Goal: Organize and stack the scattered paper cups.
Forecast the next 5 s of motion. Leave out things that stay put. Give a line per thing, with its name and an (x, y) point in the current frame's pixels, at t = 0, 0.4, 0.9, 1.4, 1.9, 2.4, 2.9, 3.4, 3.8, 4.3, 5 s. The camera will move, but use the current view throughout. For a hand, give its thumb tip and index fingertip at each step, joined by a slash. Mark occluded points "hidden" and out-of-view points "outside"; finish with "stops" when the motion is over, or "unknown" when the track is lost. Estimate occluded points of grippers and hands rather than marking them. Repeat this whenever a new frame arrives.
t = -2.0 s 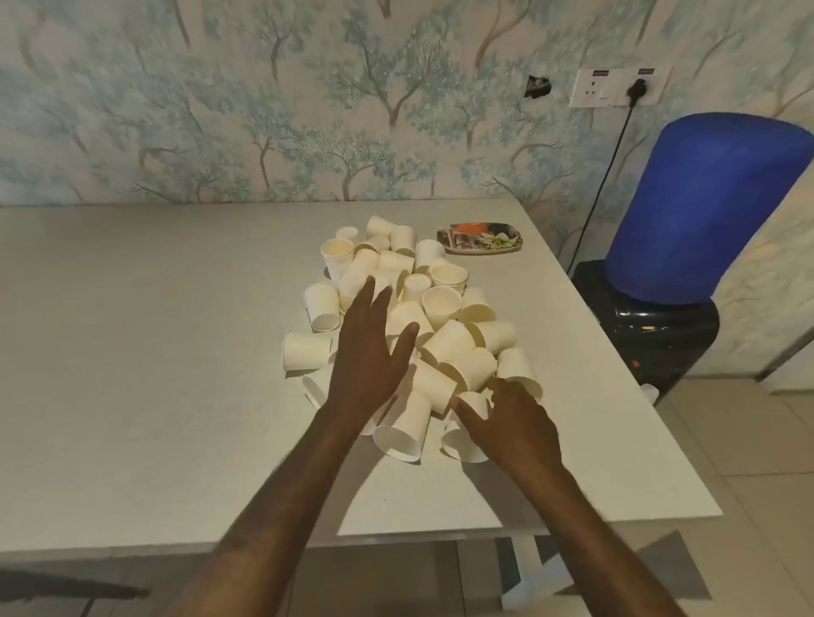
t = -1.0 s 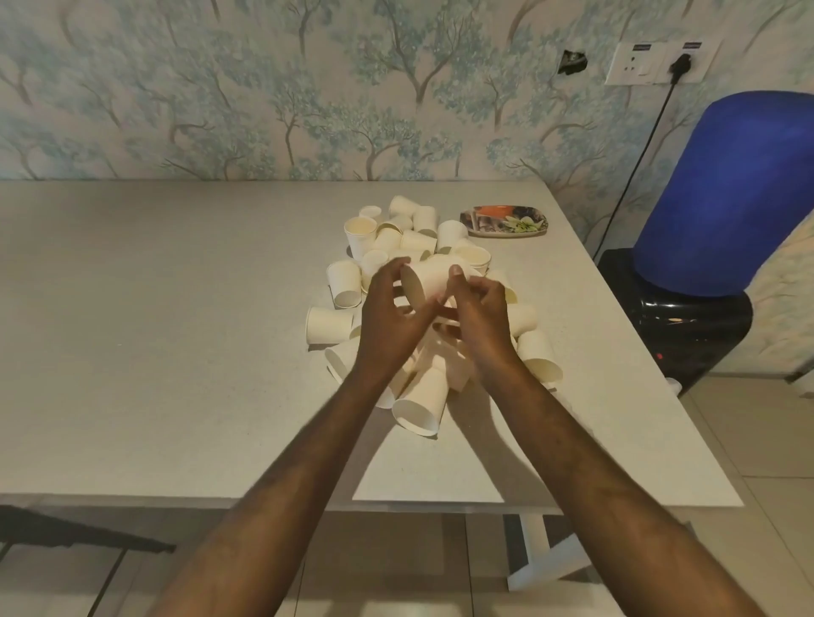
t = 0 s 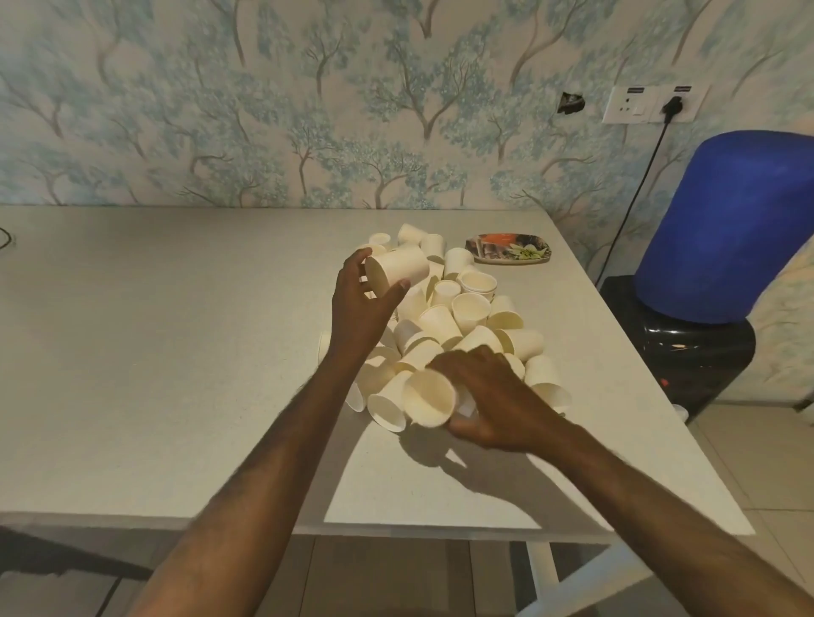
stack of white paper cups: (397, 270) (419, 286) (447, 296) (450, 301) (462, 301) (466, 294) (443, 288) (452, 296) (468, 299) (455, 296) (445, 297)
white paper cup: (432, 398) (459, 298) hidden hidden hidden hidden hidden hidden hidden hidden hidden
white paper cup: (547, 382) (547, 382) (547, 382) (547, 388) (564, 335) hidden hidden hidden hidden hidden hidden
white paper cup: (523, 343) (523, 343) (523, 343) (523, 343) (523, 343) (528, 341) (532, 340) (541, 333) (515, 301) hidden hidden
left hand: (404, 282)/(370, 251) (420, 292)/(402, 257) (452, 296)/(439, 265) (446, 302)/(427, 274) (460, 302)/(442, 273) (464, 293)/(443, 270) (441, 287)/(417, 266) (452, 291)/(428, 272) (470, 295)/(446, 276) (450, 295)/(427, 274) (444, 294)/(419, 274)
right hand: (437, 423)/(430, 369) (446, 326)/(456, 276) (445, 327)/(452, 270) (533, 360)/(565, 361) (558, 319)/(571, 308) (477, 295)/(476, 294) (515, 326)/(549, 326) (528, 326)/(556, 325) (512, 299)/(537, 289) (513, 335)/(516, 320) (510, 404)/(515, 367)

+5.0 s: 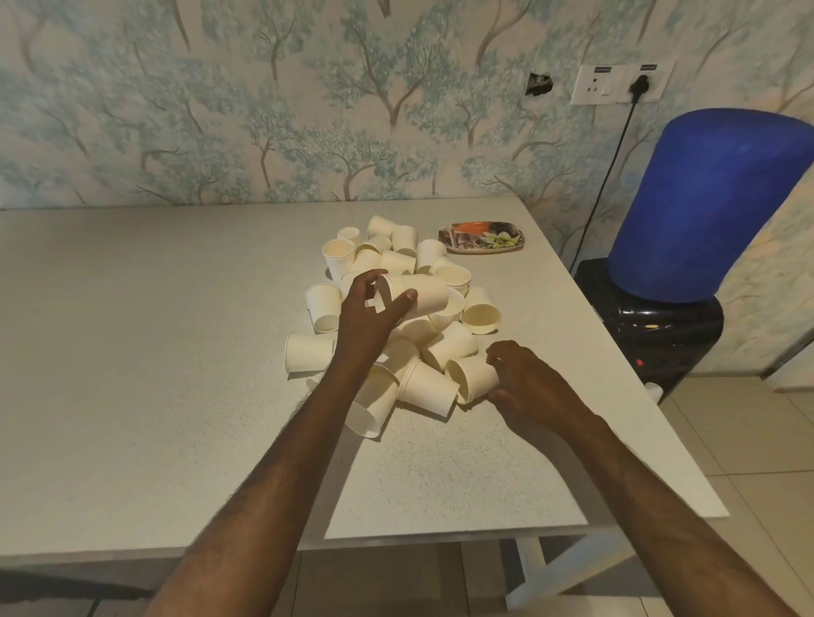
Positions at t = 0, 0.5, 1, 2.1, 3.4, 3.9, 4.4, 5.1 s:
stack of white paper cups: (413, 295) (427, 306) (422, 316) (401, 333) (353, 311) (337, 306) (379, 313) (364, 291)
white paper cup: (473, 378) (503, 351) hidden hidden hidden hidden hidden hidden
white paper cup: (427, 389) (427, 389) (427, 389) (450, 348) hidden hidden hidden hidden
white paper cup: (371, 402) (371, 402) (371, 402) (371, 402) (371, 402) (391, 370) hidden hidden
left hand: (411, 292)/(385, 272) (421, 304)/(403, 281) (408, 303)/(393, 284) (393, 317)/(385, 298) (348, 300)/(319, 282) (331, 296)/(313, 276) (386, 305)/(362, 284) (360, 282)/(331, 272)
right hand: (487, 400)/(490, 362) (516, 379)/(515, 333) (444, 351)/(454, 297) (448, 378)/(455, 324) (401, 469)/(383, 381) (399, 399)/(406, 341) (377, 344)/(395, 281) (420, 398)/(398, 361)

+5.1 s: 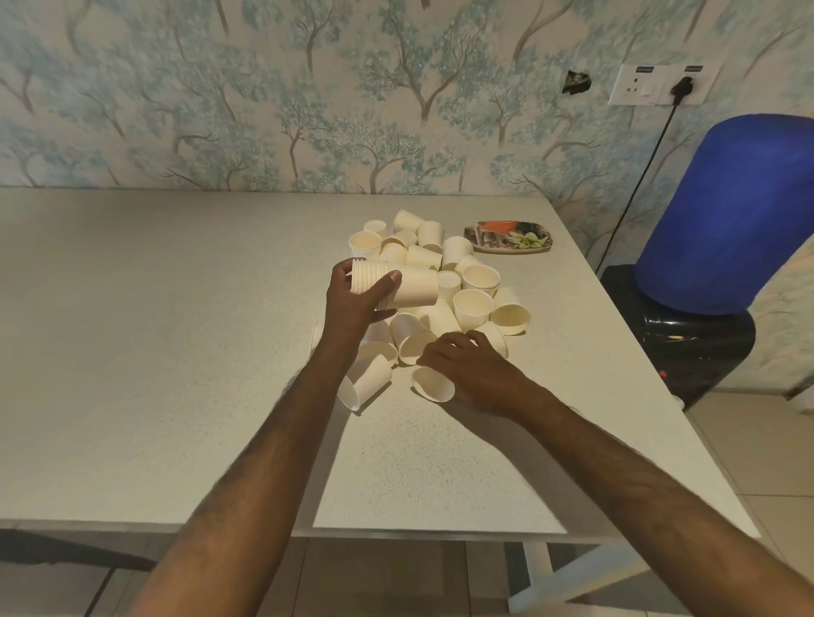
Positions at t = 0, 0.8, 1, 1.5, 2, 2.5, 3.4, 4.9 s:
stack of white paper cups: (394, 285) (405, 274) (403, 276) (343, 271) (330, 274) (326, 291) (243, 299) (268, 286)
white paper cup: (365, 382) (365, 382) (365, 382) (356, 381) (354, 366) hidden hidden hidden
left hand: (392, 275)/(362, 264) (422, 273)/(388, 252) (407, 272)/(372, 252) (344, 267)/(307, 252) (327, 268)/(292, 255) (331, 286)/(304, 254) (238, 294)/(199, 275) (281, 283)/(222, 279)
right hand: (444, 395)/(423, 357) (411, 305)/(420, 255) (411, 312)/(435, 245) (384, 417)/(367, 345) (362, 385)/(361, 334) (347, 325)/(349, 274) (318, 361)/(320, 326) (393, 369)/(357, 328)

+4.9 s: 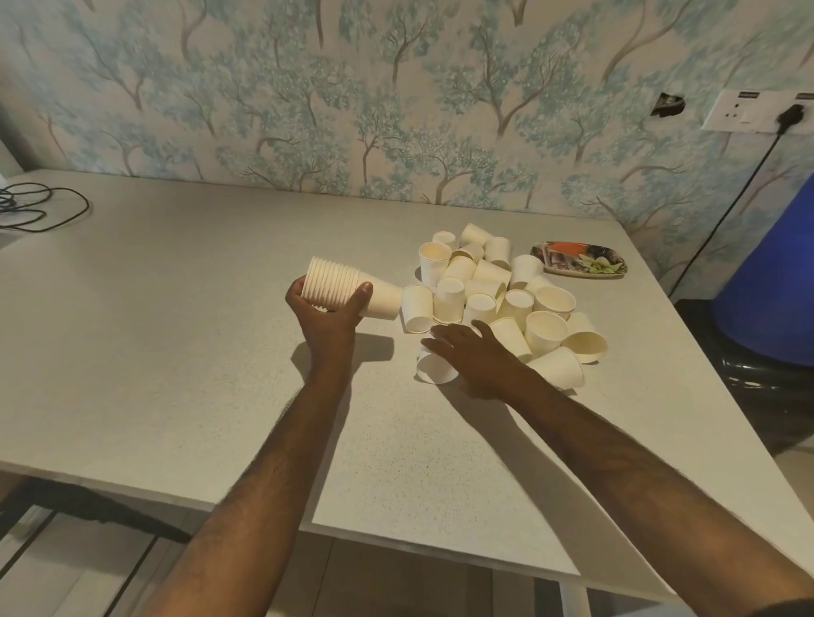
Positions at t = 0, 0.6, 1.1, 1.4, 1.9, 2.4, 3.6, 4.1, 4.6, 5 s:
stack of white paper cups: (352, 290) (349, 290) (383, 294) (393, 297) (383, 295) (376, 283) (428, 292) (428, 292) (452, 283) (477, 286)
white paper cup: (436, 364) (410, 335) hidden hidden hidden hidden hidden hidden hidden hidden
white paper cup: (477, 363) (477, 363) (477, 363) (477, 363) (455, 344) (473, 308) hidden hidden hidden hidden
white paper cup: (557, 370) (557, 370) (557, 370) (557, 370) (557, 370) (557, 370) (545, 375) (551, 365) (534, 298) hidden
left hand: (366, 289)/(309, 279) (361, 288)/(306, 278) (397, 293)/(347, 275) (403, 294)/(350, 279) (394, 291)/(338, 278) (386, 282)/(331, 273) (438, 288)/(385, 273) (438, 287)/(384, 273) (468, 278)/(413, 266) (475, 274)/(430, 268)
right hand: (459, 385)/(427, 339) (416, 359)/(422, 319) (404, 328)/(424, 291) (416, 346)/(440, 296) (438, 361)/(465, 332) (469, 296)/(492, 295) (534, 402)/(546, 352) (539, 382)/(551, 343) (548, 301)/(556, 291) (508, 309)/(524, 287)

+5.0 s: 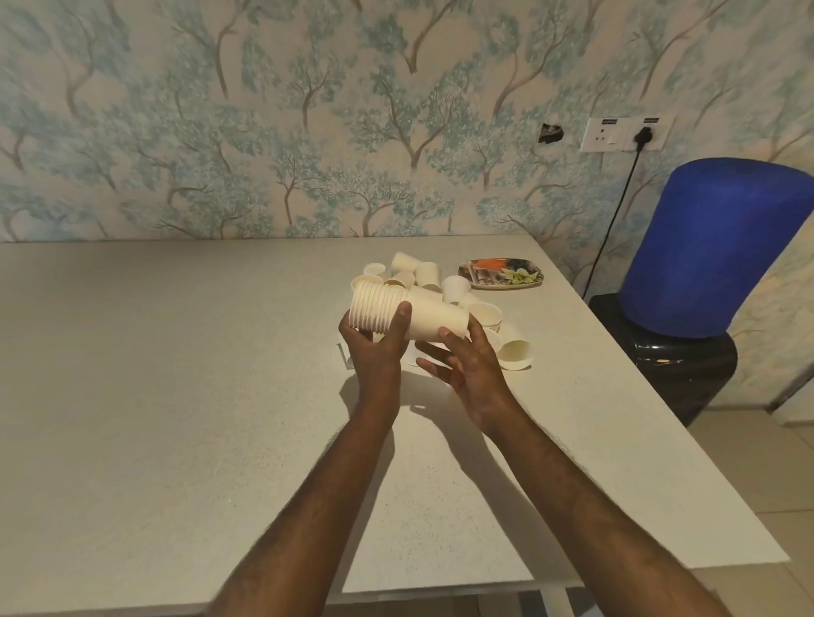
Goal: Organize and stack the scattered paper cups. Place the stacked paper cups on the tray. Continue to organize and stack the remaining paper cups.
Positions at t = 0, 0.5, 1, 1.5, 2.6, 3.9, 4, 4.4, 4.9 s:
stack of white paper cups: (407, 314) (464, 287) (547, 231) (549, 233) (523, 242) stops
left hand: (402, 304)/(361, 303) (418, 284)/(406, 277) (512, 259)/(503, 239) (532, 266)/(514, 251) (541, 301)/(513, 274) (511, 269)/(493, 246) (506, 273)/(489, 247) (467, 293)/(458, 261) (433, 310)/(423, 280)
right hand: (438, 332)/(451, 308) (483, 293)/(510, 282) (534, 233)/(561, 228) (523, 247)/(566, 230) (506, 273)/(537, 230) (529, 281)/(546, 258) (524, 285)/(543, 262) (497, 308)/(511, 291) (494, 364)/(492, 349)

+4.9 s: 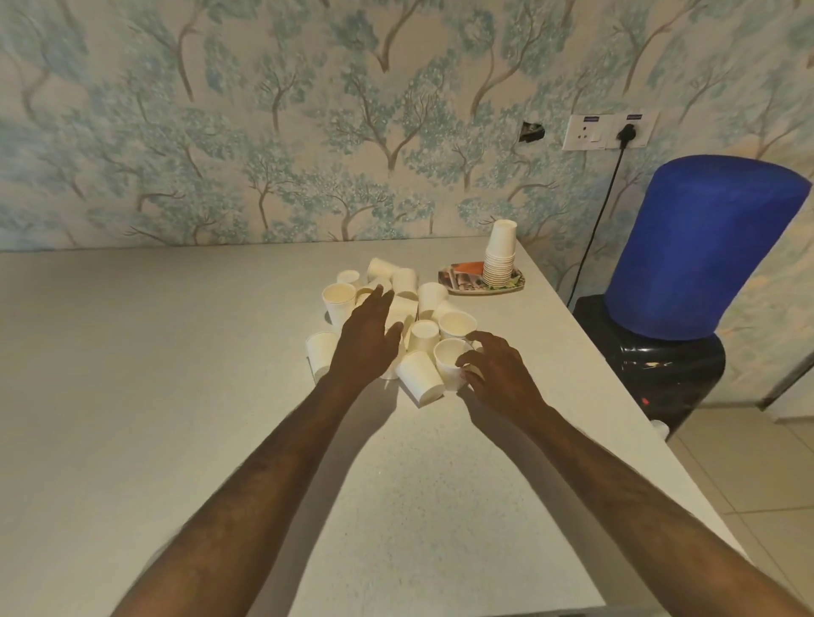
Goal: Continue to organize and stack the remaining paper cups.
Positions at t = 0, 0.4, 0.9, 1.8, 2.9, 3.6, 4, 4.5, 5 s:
short stack of white paper cups: hidden hidden (389, 316) (401, 343) (400, 327) (387, 311) (368, 308) (369, 305) (411, 305)
white paper cup: (489, 356) (489, 356) (489, 356) (489, 356) (498, 320) hidden hidden hidden hidden
white paper cup: (424, 337) (424, 337) (424, 337) (424, 337) (424, 337) (424, 337) (420, 343) (425, 293) hidden
left hand: (398, 324)/(388, 292) (439, 351)/(413, 306) (396, 323)/(373, 299) (386, 319)/(388, 310) (384, 307)/(380, 291) (370, 302)/(359, 291) (350, 300)/(339, 289) (353, 297)/(342, 286) (389, 292)/(383, 283)
right hand: (465, 378)/(464, 362) (460, 352)/(457, 334) (430, 336)/(432, 314) (413, 367)/(425, 333) (490, 315)/(526, 307) (432, 307)/(439, 301) (415, 351)/(420, 323) (429, 295)/(441, 271) (433, 304)/(436, 289)

